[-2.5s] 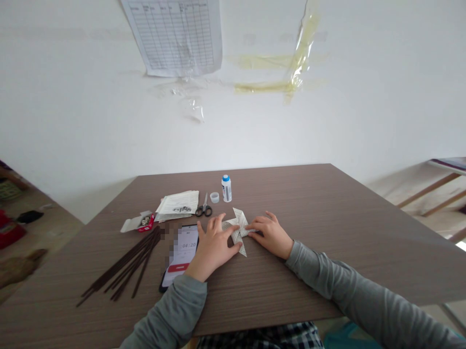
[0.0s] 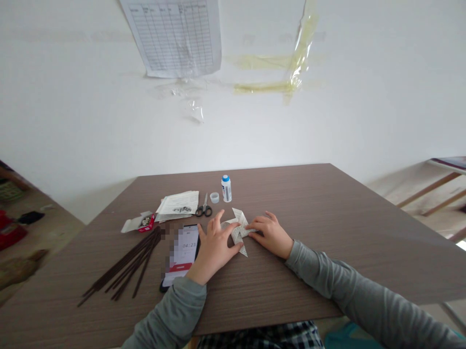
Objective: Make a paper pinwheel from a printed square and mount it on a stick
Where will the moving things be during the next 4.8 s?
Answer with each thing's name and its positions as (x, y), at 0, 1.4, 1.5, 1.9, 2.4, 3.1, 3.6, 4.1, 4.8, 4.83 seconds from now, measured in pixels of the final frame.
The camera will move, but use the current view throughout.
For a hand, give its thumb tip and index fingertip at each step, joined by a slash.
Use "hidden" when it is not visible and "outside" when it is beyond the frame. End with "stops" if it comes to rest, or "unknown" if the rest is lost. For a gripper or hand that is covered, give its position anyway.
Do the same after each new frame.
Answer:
left hand: (236, 243)/(238, 226) (229, 236)/(231, 223) (228, 236)/(230, 222) (228, 235)/(228, 221) (226, 238)/(231, 226) (223, 240)/(229, 225) (223, 239)/(229, 223) (213, 238)/(220, 225) (142, 222)/(145, 224) (143, 222)/(146, 224)
right hand: (248, 233)/(242, 231) (240, 233)/(236, 230) (241, 233)/(236, 229) (245, 232)/(238, 230) (245, 232)/(244, 234) (246, 233)/(241, 229) (253, 239)/(247, 230) (253, 235)/(247, 229) (262, 219)/(256, 220) (262, 218)/(257, 220)

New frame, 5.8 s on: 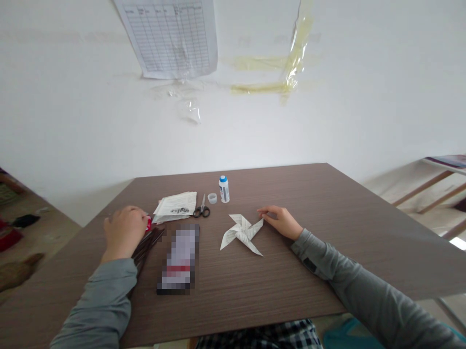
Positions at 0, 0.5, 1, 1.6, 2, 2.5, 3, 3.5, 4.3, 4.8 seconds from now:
small metal thumbtack: hidden (229, 222) (243, 227) (245, 229) (245, 229) (244, 229) hidden hidden hidden hidden
left hand: (147, 214)/(147, 222) (222, 221)/(227, 226) (239, 229)/(243, 231) (241, 230)/(244, 231) (239, 231)/(243, 232) (239, 231)/(243, 232) (232, 226)/(234, 226) (234, 229)/(236, 230) (238, 227)/(239, 223) (238, 227)/(240, 226)
right hand: (259, 215)/(254, 214) (254, 217)/(252, 218) (246, 225)/(245, 226) (243, 230)/(245, 233) (242, 230)/(246, 234) (243, 230)/(246, 232) (246, 230)/(250, 232) (245, 233)/(249, 234) (243, 231)/(248, 234) (245, 230)/(247, 231)

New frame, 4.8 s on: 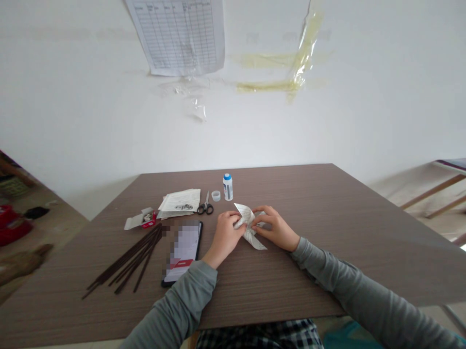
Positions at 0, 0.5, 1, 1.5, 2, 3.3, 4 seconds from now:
printed paper pinwheel: (247, 224) (245, 214) (249, 217) (252, 217) (251, 217) (252, 221) (252, 222)
left hand: (242, 225)/(244, 224) (238, 216)/(238, 218) (244, 220)/(240, 227) (247, 224)/(244, 226) stops
right hand: (249, 228)/(251, 229) (249, 222)/(253, 221) (248, 223)/(250, 224) (250, 222)/(251, 222) (249, 222)/(252, 223) (252, 224)/(253, 198) (252, 225)/(253, 199)

